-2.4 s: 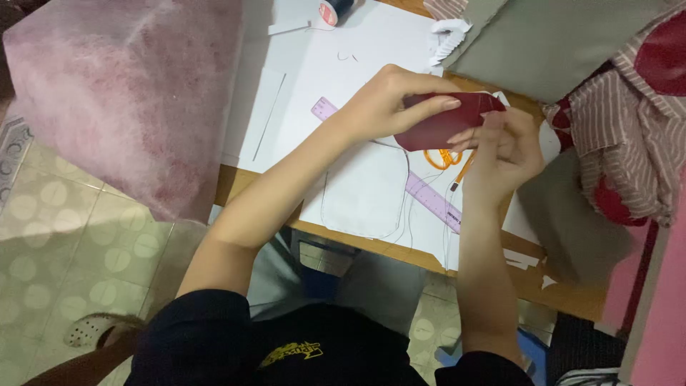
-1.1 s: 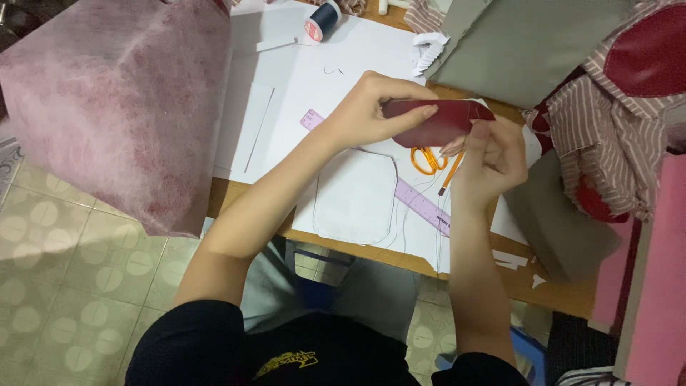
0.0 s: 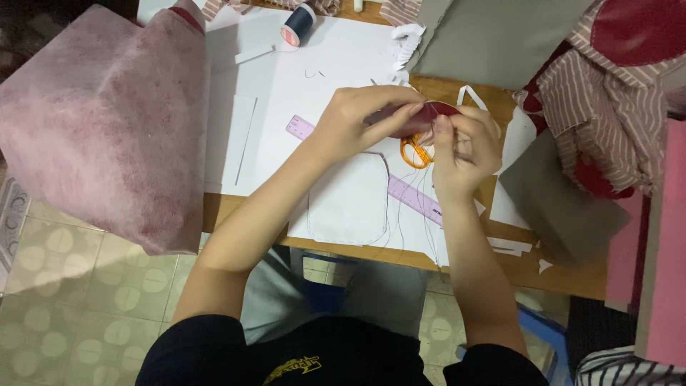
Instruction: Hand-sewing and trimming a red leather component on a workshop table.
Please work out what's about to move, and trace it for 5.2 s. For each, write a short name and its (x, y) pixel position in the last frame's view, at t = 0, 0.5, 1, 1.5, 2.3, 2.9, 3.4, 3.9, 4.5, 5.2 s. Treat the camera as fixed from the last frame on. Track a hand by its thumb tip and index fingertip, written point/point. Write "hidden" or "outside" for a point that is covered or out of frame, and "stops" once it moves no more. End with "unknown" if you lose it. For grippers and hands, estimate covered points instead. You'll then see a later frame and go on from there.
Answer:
red leather piece with white backing: (416, 118) (414, 121) (424, 119) (427, 113) (427, 112) (420, 101) (420, 96) stops
sewing needle with dark thread: (435, 113) (433, 113) (434, 111) (435, 108) (435, 103) (426, 102) (414, 106) stops
left hand: (414, 108)/(423, 103) (413, 107)/(421, 102) (413, 109)/(421, 103) (411, 112)/(418, 104) (417, 111)/(423, 102) (412, 94)/(415, 93) (410, 102)/(422, 93) (399, 94)/(412, 87) (409, 102)/(421, 99) (404, 106)/(417, 95)
right hand: (446, 116)/(443, 122) (445, 117)/(443, 123) (444, 115)/(442, 120) (445, 116)/(437, 123) (442, 105)/(435, 114) (432, 112)/(428, 115) (415, 114)/(424, 107) (429, 112)/(421, 105) (423, 112)/(423, 109) (417, 116)/(418, 110)

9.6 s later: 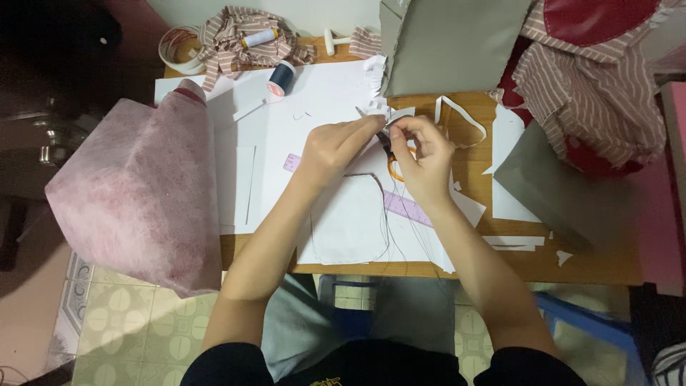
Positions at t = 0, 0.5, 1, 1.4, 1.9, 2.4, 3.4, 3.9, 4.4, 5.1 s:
red leather piece with white backing: (384, 122) (384, 124) (378, 121) (373, 117) (372, 118) (372, 122) (381, 130) (388, 135) (389, 140) (389, 143)
sewing needle with dark thread: (388, 122) (389, 120) (393, 119) (393, 116) (391, 125) (400, 120) (398, 103) (405, 111) (402, 112) (401, 114)
right hand: (392, 129)/(394, 126) (395, 128)/(395, 126) (405, 120)/(397, 121) (392, 128)/(392, 125) (395, 122)/(393, 125) (397, 121)/(394, 126) (392, 115)/(390, 120) (398, 122)/(396, 127) stops

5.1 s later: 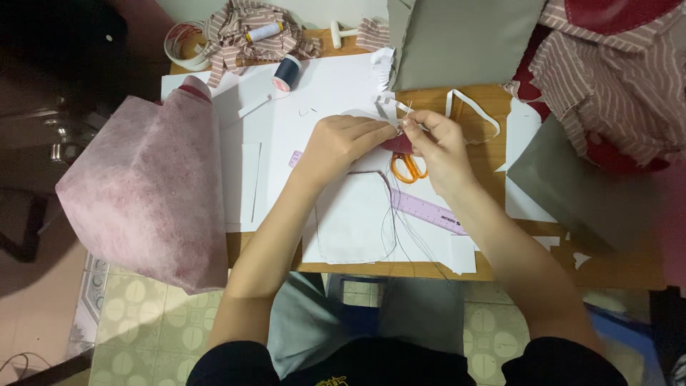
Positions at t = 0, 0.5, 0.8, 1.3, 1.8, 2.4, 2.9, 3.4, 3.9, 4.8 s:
red leather piece with white backing: (394, 142) (385, 132) (372, 120) (412, 65) (427, 64) (378, 67) (394, 73) (413, 112) (399, 97) (418, 119)
sewing needle with dark thread: (407, 112) (403, 103) (391, 111) hidden hidden hidden (385, 137) (387, 136) (389, 135) hidden
left hand: (385, 134)/(397, 129) (379, 129)/(388, 123) (374, 130)/(386, 121) (348, 132)/(319, 112) (349, 111)/(413, 153) (367, 97)/(362, 86) (384, 116)/(388, 120) (383, 137)/(372, 141) (382, 133)/(366, 144) (375, 137)/(366, 145)
right hand: (407, 122)/(403, 126) (417, 110)/(406, 112) (395, 135)/(399, 117) (423, 120)/(418, 121) (433, 119)/(430, 120) (412, 124)/(401, 108) (389, 143)/(387, 140) (395, 139)/(395, 135) (390, 140)/(392, 136) (396, 144)/(393, 144)

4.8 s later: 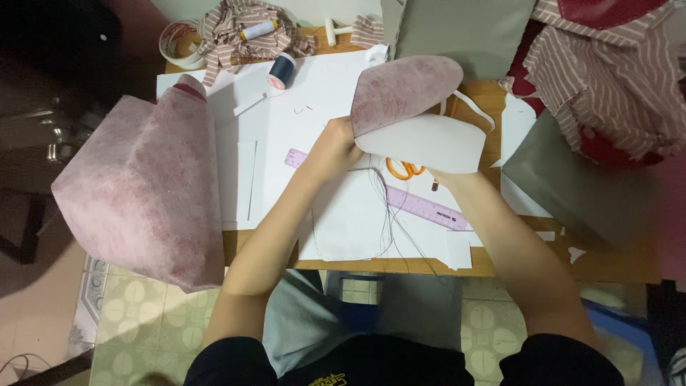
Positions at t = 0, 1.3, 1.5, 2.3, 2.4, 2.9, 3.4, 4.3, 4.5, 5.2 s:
red leather piece with white backing: (414, 116) (406, 99) (393, 114) (385, 150) (385, 152) (394, 159) (394, 159) (393, 163) (394, 163) (395, 152)
sewing needle with dark thread: hidden hidden hidden (396, 123) (399, 126) (404, 136) (406, 136) (417, 127) (418, 126) (413, 130)
left hand: (371, 134)/(362, 142) (351, 104)/(352, 70) (360, 105)/(359, 76) (388, 130)/(394, 121) (388, 134)/(392, 126) (397, 145)/(400, 136) (394, 146)/(399, 141) (395, 147)/(400, 140) stops
right hand: (392, 141)/(389, 141) (458, 96)/(471, 86) (430, 93)/(427, 82) (397, 138)/(395, 128) (423, 131)/(400, 126) (410, 127)/(401, 148) (412, 118)/(410, 151) (402, 136)/(402, 151) (404, 132)/(403, 152) (407, 132)/(409, 154)

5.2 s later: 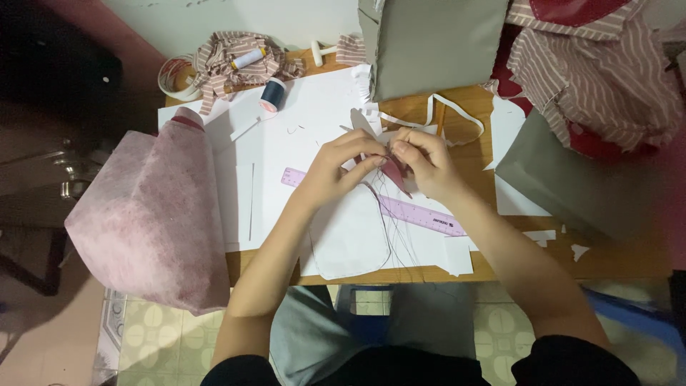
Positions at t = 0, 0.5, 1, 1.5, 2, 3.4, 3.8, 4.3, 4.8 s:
red leather piece with white backing: (384, 163) (374, 141) (370, 136) (363, 126) (354, 126) (462, 44) (457, 45) (363, 126) (352, 133)
sewing needle with dark thread: (401, 139) (409, 131) (406, 128) (410, 124) (432, 114) (502, 93) (493, 89) (427, 105) (413, 120)
left hand: (384, 159)/(391, 153) (379, 156)/(384, 150) (375, 150)/(380, 141) (371, 143)/(376, 135) (339, 168)/(362, 119) outside/(102, 380) outside/(95, 382) (154, 334)/(153, 312) (352, 166)/(353, 119)
right hand: (394, 143)/(399, 163) (403, 133)/(403, 157) (405, 127)/(397, 144) (404, 124)/(397, 140) (417, 119)/(406, 136) (487, 90)/(474, 100) (488, 91)/(477, 100) (426, 110)/(429, 124) (403, 119)/(399, 137)

